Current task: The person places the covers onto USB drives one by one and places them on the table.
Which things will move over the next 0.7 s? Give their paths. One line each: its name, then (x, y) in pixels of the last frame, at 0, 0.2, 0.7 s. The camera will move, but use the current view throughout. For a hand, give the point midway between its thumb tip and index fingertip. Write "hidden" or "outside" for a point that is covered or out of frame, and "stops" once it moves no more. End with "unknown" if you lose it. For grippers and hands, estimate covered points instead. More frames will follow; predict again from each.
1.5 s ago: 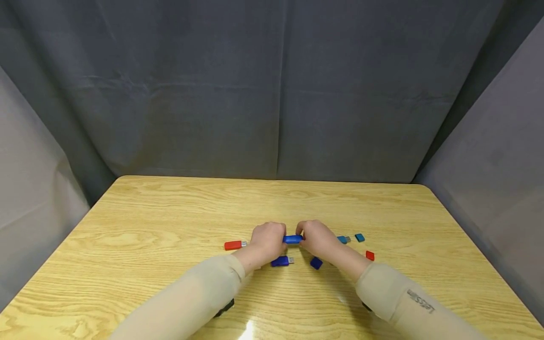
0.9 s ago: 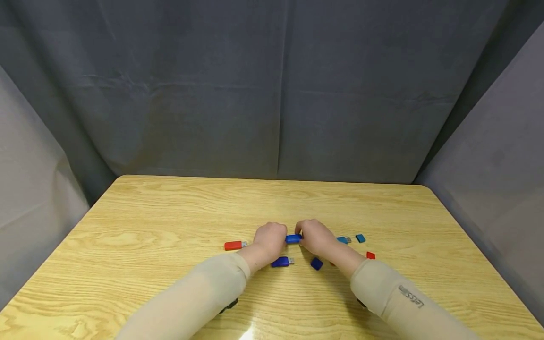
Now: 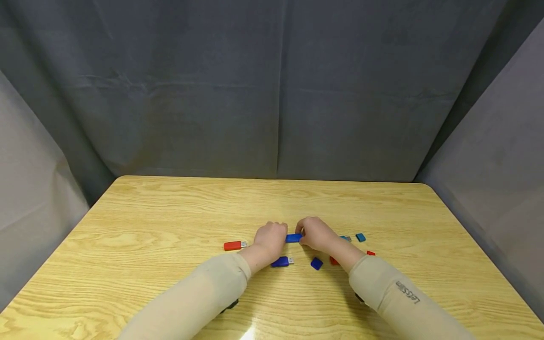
left hand: (290, 236) (289, 239) (289, 263)

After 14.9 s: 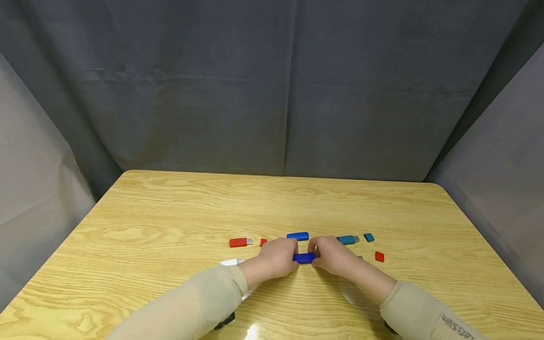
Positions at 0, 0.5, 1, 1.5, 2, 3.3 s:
left hand: (303, 260) (303, 260) (303, 260) (302, 260) (284, 242) (243, 245)
right hand: (318, 259) (318, 259) (318, 259) (319, 259) (318, 258) (314, 248)

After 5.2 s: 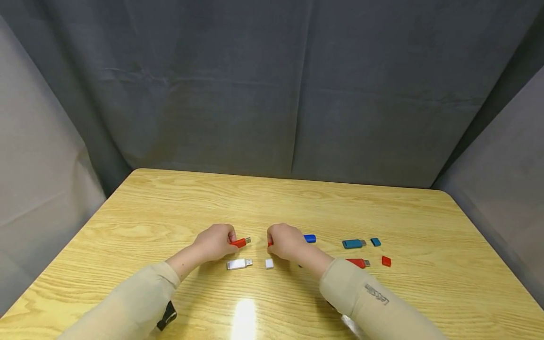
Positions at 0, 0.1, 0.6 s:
red USB cap: (270, 243) (272, 243) (284, 235)
right hand: (279, 246) (280, 246) (291, 239)

